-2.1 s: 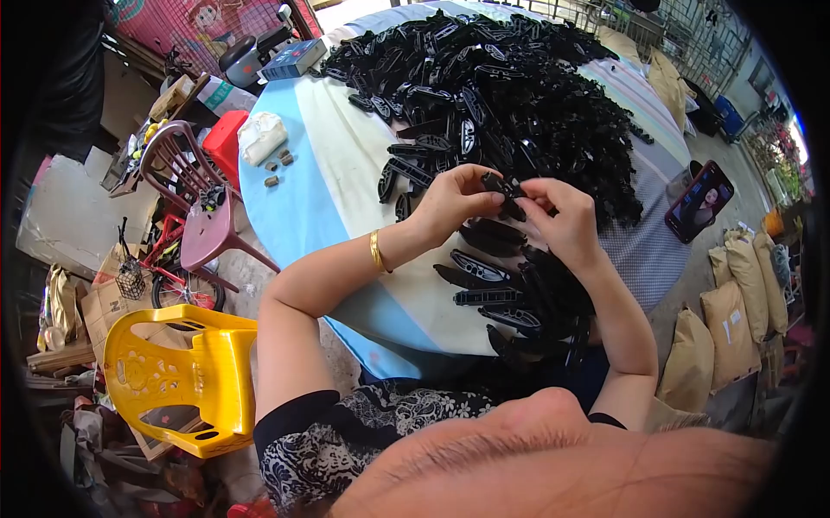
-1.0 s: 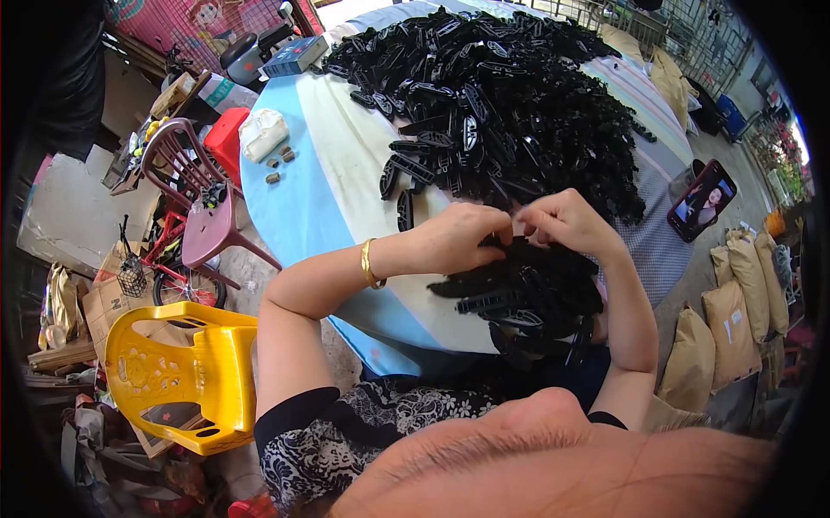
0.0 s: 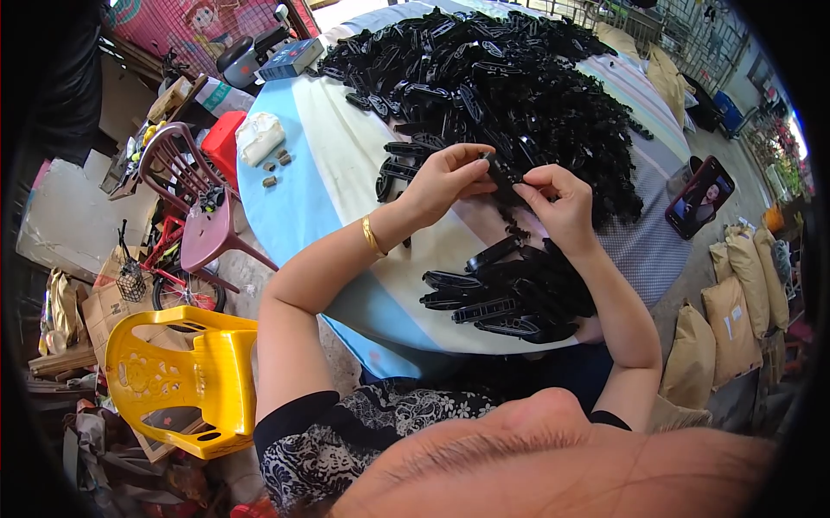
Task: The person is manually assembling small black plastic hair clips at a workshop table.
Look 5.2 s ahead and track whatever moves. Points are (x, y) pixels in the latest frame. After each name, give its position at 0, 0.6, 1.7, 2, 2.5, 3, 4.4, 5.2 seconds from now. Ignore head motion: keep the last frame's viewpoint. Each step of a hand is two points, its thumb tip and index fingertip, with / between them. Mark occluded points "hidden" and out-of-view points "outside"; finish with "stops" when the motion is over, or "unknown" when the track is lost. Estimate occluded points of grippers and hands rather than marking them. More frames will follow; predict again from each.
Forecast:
black plastic hair clip: (503, 177) (495, 182) (511, 203) (509, 204) (500, 269) hidden hidden hidden
left hand: (485, 166)/(490, 152) (477, 152)/(488, 148) (496, 217)/(506, 192) (498, 220)/(516, 196) (489, 278)/(516, 269) (499, 244)/(518, 225) (495, 170)/(513, 182) (483, 225)/(501, 202)
right hand: (518, 186)/(524, 179) (523, 188)/(523, 182) (515, 210)/(515, 187) (532, 198)/(518, 195) (537, 181)/(533, 175) (549, 166)/(546, 161) (528, 201)/(522, 194) (517, 224)/(515, 199)

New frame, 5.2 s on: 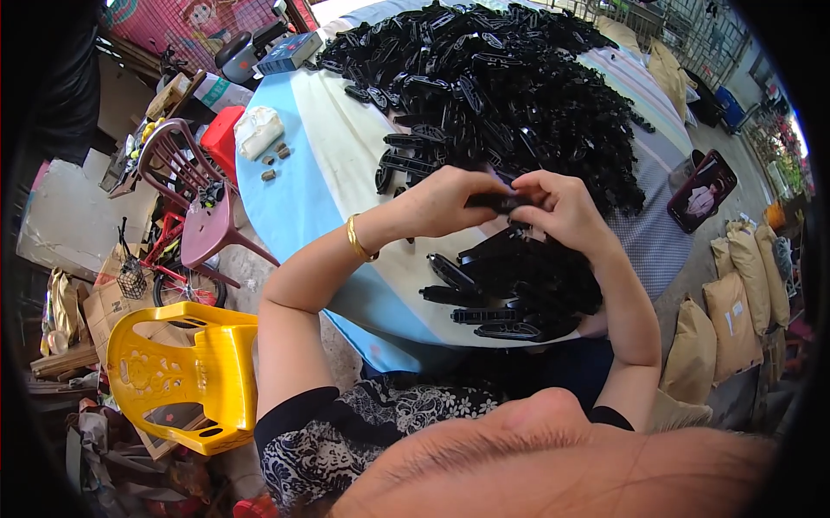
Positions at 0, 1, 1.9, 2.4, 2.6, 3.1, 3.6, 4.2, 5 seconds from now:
black plastic hair clip: (498, 201) (463, 242) stops
black plastic hair clip: hidden (499, 187) (499, 185) (502, 196) (496, 193) (516, 245) hidden hidden hidden
black plastic hair clip: hidden hidden hidden hidden hidden (417, 188) (441, 187) (500, 181) (494, 202)
small black clip insert: hidden hidden hidden hidden hidden (505, 203) (513, 198) (523, 178) hidden
left hand: (486, 217)/(504, 194) (476, 150)/(481, 168) (492, 160)/(496, 163) (503, 192)/(505, 201) (495, 207)/(500, 194) (495, 259)/(518, 229) (428, 188)/(442, 177) (497, 187)/(510, 164) (500, 185)/(511, 199)
right hand: (520, 217)/(518, 191) (521, 190)/(529, 185) (532, 186)/(533, 179) (528, 212)/(517, 200) (523, 206)/(517, 192) (524, 203)/(513, 195) (514, 208)/(522, 197) (531, 186)/(534, 180) (521, 207)/(519, 196)

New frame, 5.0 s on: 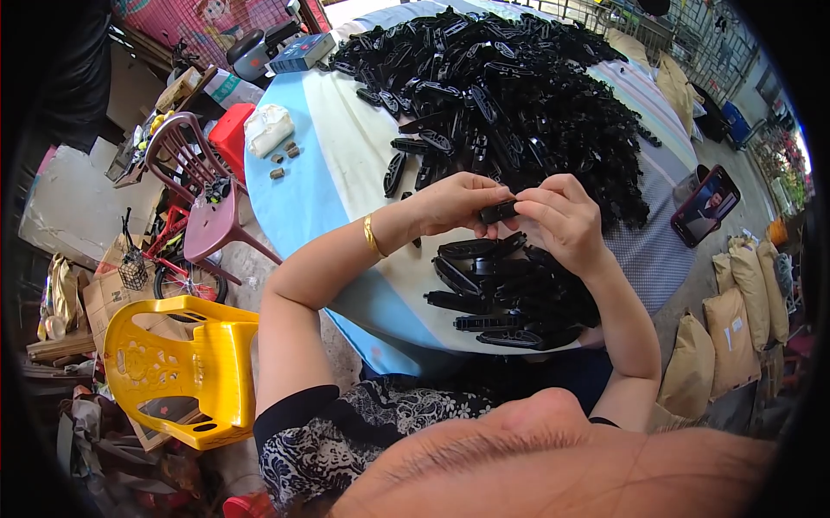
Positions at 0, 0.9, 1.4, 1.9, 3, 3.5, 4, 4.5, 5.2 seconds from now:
black plastic hair clip: hidden hidden (538, 169) (529, 177) (526, 191) (526, 192) hidden hidden hidden
black plastic hair clip: (408, 209) (408, 209) (408, 209) (408, 209) (408, 209) (408, 209) (408, 209) (481, 168) (525, 185)
left hand: (505, 193)/(515, 208) (526, 229)/(536, 213) (520, 182)/(523, 159) (529, 193)/(532, 172) (522, 198)/(529, 198) (521, 212)/(534, 184) (418, 239)/(413, 197) (473, 176)/(482, 154) (520, 197)/(521, 174)
right hand: (525, 215)/(523, 204) (554, 216)/(560, 208) (559, 183)/(569, 178) (555, 186)/(557, 183) (544, 204)/(542, 192) (546, 192)/(543, 173) (552, 211)/(560, 198) (553, 202)/(556, 194) (543, 190)/(548, 183)

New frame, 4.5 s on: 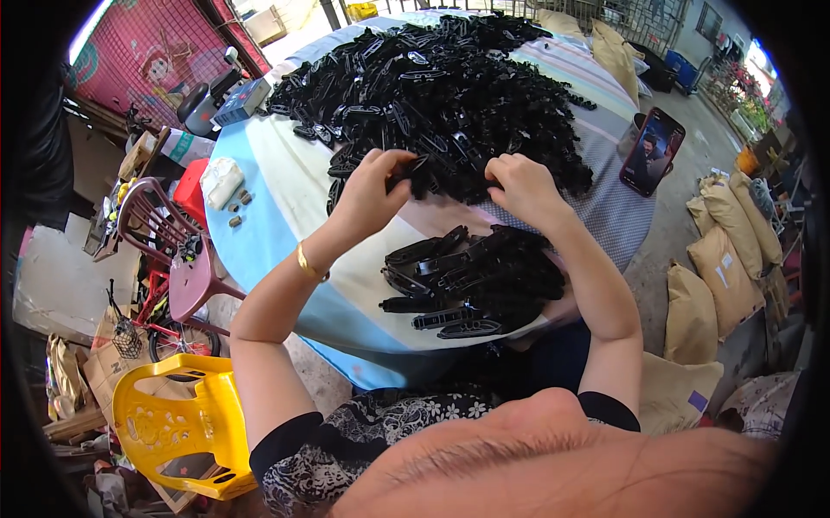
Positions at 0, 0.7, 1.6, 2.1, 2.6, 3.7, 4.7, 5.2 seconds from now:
black plastic hair clip: (399, 175) (438, 179) (430, 201) (448, 196) hidden hidden hidden hidden
black plastic hair clip: hidden hidden hidden hidden hidden (451, 171) (453, 189) (480, 253)
left hand: (403, 184)/(408, 161) (451, 192)/(449, 170) (448, 188)/(461, 195) (450, 216)/(459, 186) (433, 178)/(448, 158) (448, 178)/(456, 160) (449, 206)/(457, 182) (477, 264)/(494, 238)
right hand: (491, 188)/(492, 180) (470, 179)/(471, 172) (471, 200)/(464, 191) (469, 204)/(466, 184) (513, 205)/(518, 195) (474, 170)/(474, 163) (465, 198)/(463, 178) (514, 163)/(518, 162)

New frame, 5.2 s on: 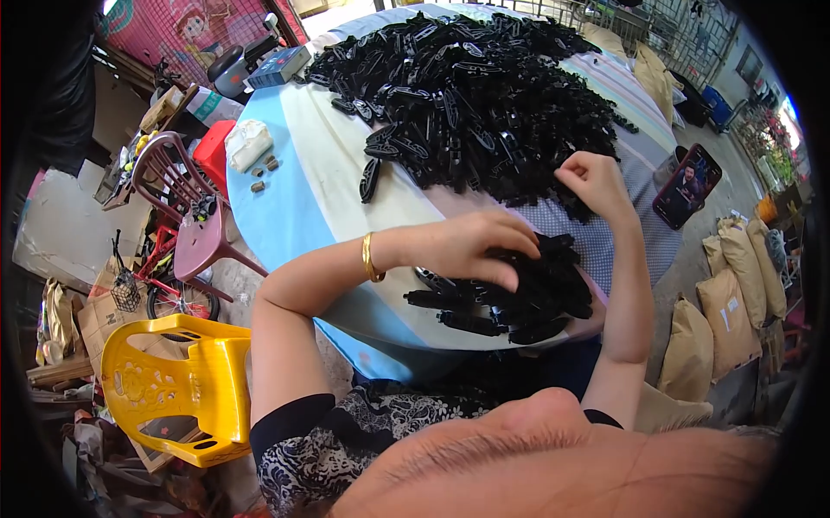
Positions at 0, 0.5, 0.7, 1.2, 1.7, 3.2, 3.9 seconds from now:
black plastic hair clip: hidden hidden (491, 135) (497, 161) (500, 175) hidden hidden
small black clip insert: hidden hidden hidden (481, 215) (481, 215) (480, 217) (505, 197)
left hand: (511, 270)/(532, 246) (482, 137)/(496, 123) (482, 133)/(494, 126) (489, 160)/(501, 152) (494, 163)/(507, 159) (503, 302)/(525, 271) (449, 153)/(443, 136)
right hand: (557, 175)/(561, 174) (562, 185)/(565, 181) (542, 173)/(545, 162) (537, 165)/(539, 160) (527, 180)/(526, 169) (489, 220)/(490, 206) (506, 192)/(513, 183)

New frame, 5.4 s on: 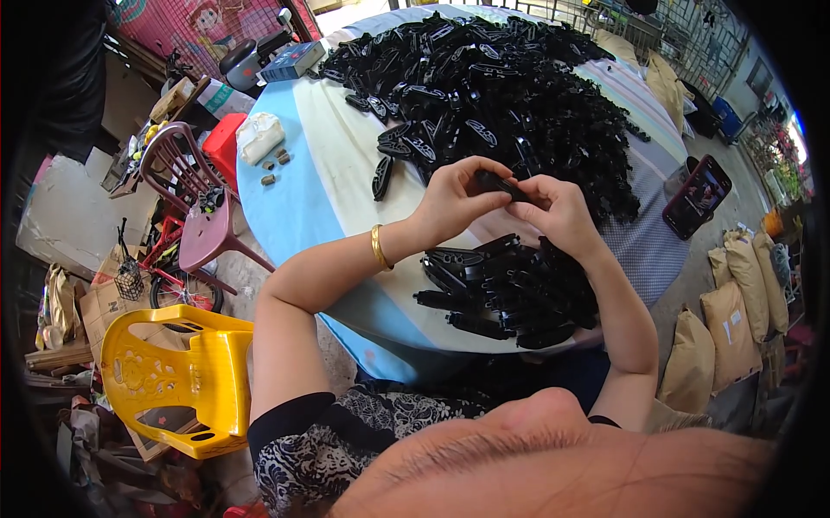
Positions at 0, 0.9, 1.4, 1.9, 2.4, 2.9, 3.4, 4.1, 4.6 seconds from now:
black plastic hair clip: hidden hidden (498, 162) (507, 167) (512, 173) (513, 175) (516, 249) hidden hidden
small black clip insert: hidden hidden (544, 147) (521, 165) (523, 166) hidden hidden hidden hidden
left hand: (504, 197)/(506, 172) (511, 157)/(527, 142) (501, 176)/(504, 157) (506, 174)/(505, 160) (509, 174)/(509, 160) (503, 182)/(504, 163) (516, 266)/(534, 246) (488, 180)/(499, 162) (485, 148)/(494, 156)
right hand: (513, 203)/(515, 190) (551, 172)/(554, 156) (552, 153)/(553, 152) (530, 168)/(533, 164) (528, 172)/(532, 165) (517, 191)/(517, 173) (566, 169)/(562, 169) (546, 191)/(546, 181) (532, 174)/(536, 160)

